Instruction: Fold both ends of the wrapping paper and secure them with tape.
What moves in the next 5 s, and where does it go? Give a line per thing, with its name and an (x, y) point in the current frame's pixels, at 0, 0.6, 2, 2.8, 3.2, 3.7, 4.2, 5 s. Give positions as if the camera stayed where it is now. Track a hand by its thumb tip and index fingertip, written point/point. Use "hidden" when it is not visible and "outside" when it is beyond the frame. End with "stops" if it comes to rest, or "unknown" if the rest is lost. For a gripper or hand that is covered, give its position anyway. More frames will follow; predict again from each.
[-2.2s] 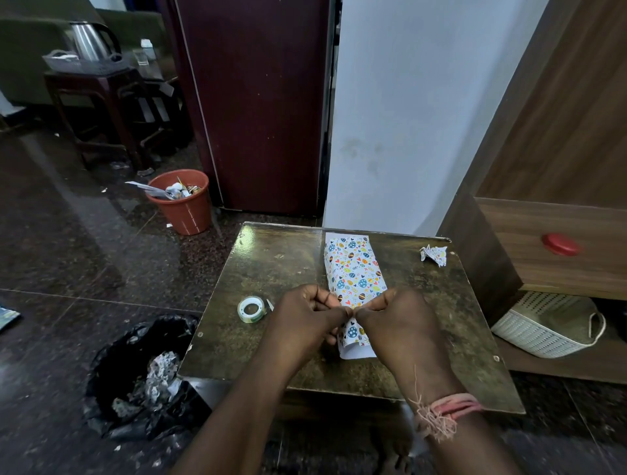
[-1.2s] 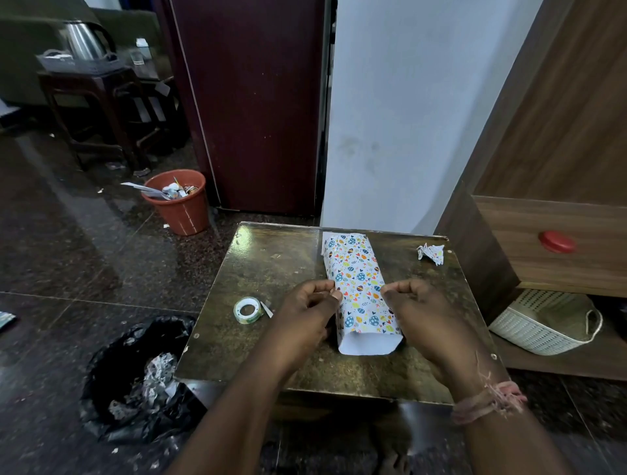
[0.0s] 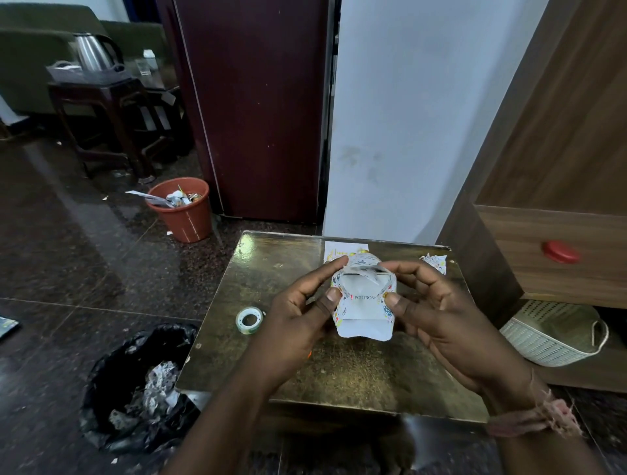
left hand: (339, 297)/(349, 266) (351, 298)/(350, 262) (341, 296)/(348, 265) (350, 294)/(353, 270) (350, 296)/(352, 278) (335, 302)/(353, 294) (352, 299)/(345, 272) (332, 305)/(354, 293)
right hand: (387, 298)/(381, 272) (382, 313)/(370, 279) (385, 302)/(369, 275) (375, 296)/(362, 273) (378, 297)/(364, 285) (382, 294)/(367, 295) (368, 297)/(361, 289) (368, 317)/(357, 298)

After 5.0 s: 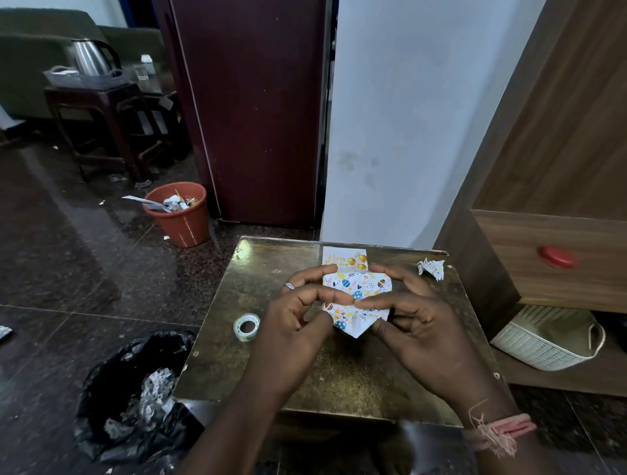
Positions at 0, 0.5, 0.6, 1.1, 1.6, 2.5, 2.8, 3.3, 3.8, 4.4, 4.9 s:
box in colorful patterned wrapping paper: (357, 298) (360, 292) (361, 291) (353, 298) (352, 280) (365, 280) (380, 314) (377, 313) stops
left hand: (330, 312)/(352, 300) (353, 312)/(350, 305) (352, 310)/(350, 306) (348, 296)/(333, 249) (350, 303)/(345, 273) (351, 332)/(348, 322) (360, 351)/(336, 325) (376, 318)/(346, 256) (364, 317)/(349, 260) (361, 317)/(357, 292) (364, 320)/(361, 292)
right hand: (366, 323)/(355, 305) (367, 316)/(361, 304) (369, 310)/(364, 306) (364, 295)/(372, 292) (364, 302)/(357, 279) (373, 336)/(394, 300) (383, 353)/(387, 296) (382, 351)/(363, 297) (389, 325)/(411, 279) (388, 330)/(409, 293) (386, 329)/(385, 287)

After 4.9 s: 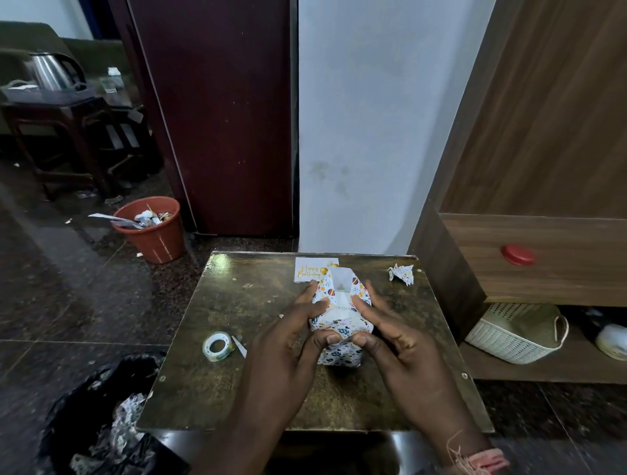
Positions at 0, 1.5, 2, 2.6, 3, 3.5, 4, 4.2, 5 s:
left hand: (331, 332)/(327, 303) (334, 318)/(339, 320) (336, 312)/(339, 316) (334, 315)/(335, 279) (338, 311)/(339, 284) (338, 301)/(335, 292) (341, 304)/(335, 300) (346, 303)/(336, 303) (347, 326)/(344, 305)
right hand: (353, 339)/(350, 297) (356, 322)/(349, 318) (352, 307)/(354, 312) (346, 309)/(345, 287) (346, 303)/(345, 283) (350, 301)/(342, 292) (354, 297)/(343, 296) (361, 297)/(346, 296) (352, 304)/(348, 301)

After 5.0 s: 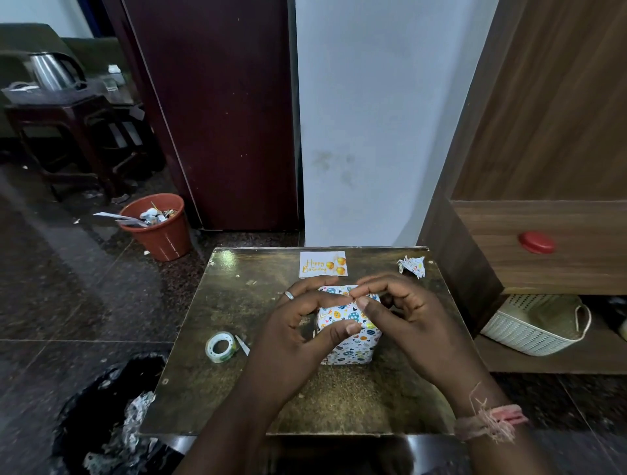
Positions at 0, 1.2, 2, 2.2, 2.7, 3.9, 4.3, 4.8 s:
roll of clear tape: (221, 347) hidden (229, 341) (220, 348) (223, 351) (241, 361) (216, 370) (214, 394)
left hand: (354, 326)/(351, 303) (237, 326)/(246, 286) (232, 360)/(223, 324) (227, 366)/(220, 329) (221, 361)/(230, 339) (240, 364)/(241, 357) (229, 354)/(246, 349) (238, 380)/(247, 375)
right hand: (359, 302)/(355, 298) (370, 261)/(368, 272) (241, 329)/(237, 309) (229, 345)/(229, 331) (235, 354)/(226, 342) (251, 343)/(247, 331) (250, 334)/(255, 324) (248, 334)/(250, 328)

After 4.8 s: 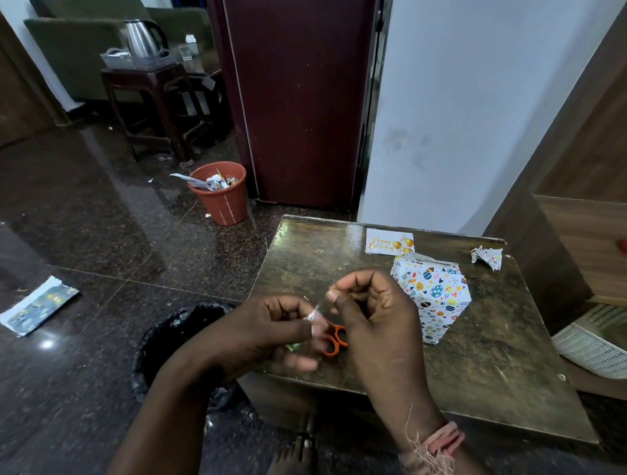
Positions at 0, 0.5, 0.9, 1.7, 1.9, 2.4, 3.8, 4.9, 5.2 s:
roll of clear tape: (293, 342) (283, 331) (273, 307) (258, 287) (259, 288) (266, 297) (293, 292) (305, 291) (288, 298)
orange-handled scissors: (331, 334) (331, 334) (323, 325) (301, 304) (299, 318) (299, 320) (334, 314) stops
cut strip of clear tape: hidden hidden hidden hidden hidden hidden (308, 264) (326, 264) (305, 271)
left hand: (321, 332)/(325, 330) (308, 316)/(328, 304) (296, 292)/(313, 284) (273, 265)/(298, 269) (268, 264)/(299, 269) (286, 273)/(316, 285) (299, 294)/(314, 260) (320, 302)/(325, 267) (309, 310)/(303, 269)
right hand: (331, 293)/(339, 286) (329, 296)/(336, 287) (329, 332)/(332, 334) (298, 324)/(291, 334) (281, 340)/(283, 360) (293, 345)/(290, 363) (312, 293)/(302, 284) (321, 296)/(317, 291) (337, 291)/(333, 288)

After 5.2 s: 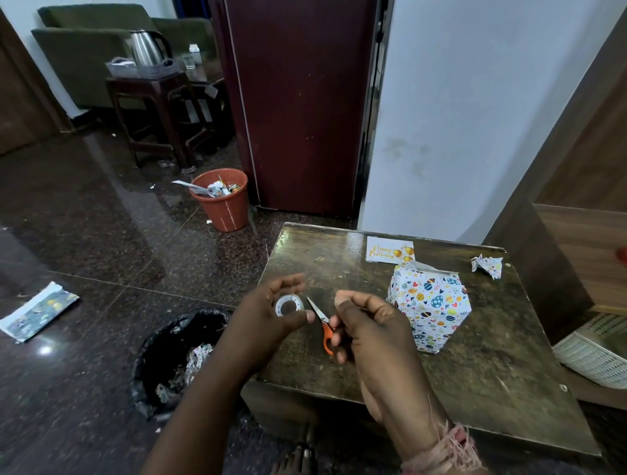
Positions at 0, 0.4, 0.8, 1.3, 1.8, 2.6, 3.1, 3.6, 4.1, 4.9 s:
roll of clear tape: (289, 307) (293, 321) (299, 328) stops
cut strip of clear tape: (306, 279) (309, 288) (327, 289) (347, 281) (475, 215) (465, 240) (459, 240) (442, 271) (433, 276) (425, 280)
left hand: (310, 318)/(304, 278) (323, 333)/(310, 286) (318, 316)/(333, 298) (337, 306)/(350, 283) (432, 311)/(404, 242) (434, 290)/(435, 276) (423, 283)/(432, 268) (421, 285)/(431, 269) (421, 285)/(433, 267) (421, 282)/(426, 271)
right hand: (338, 300)/(334, 297) (332, 303)/(327, 306) (333, 292)/(337, 281) (355, 282)/(349, 288) (451, 300)/(477, 230) (442, 291)/(472, 243) (440, 280)/(464, 239) (448, 268)/(445, 279) (449, 291)/(445, 284) (427, 287)/(431, 290)

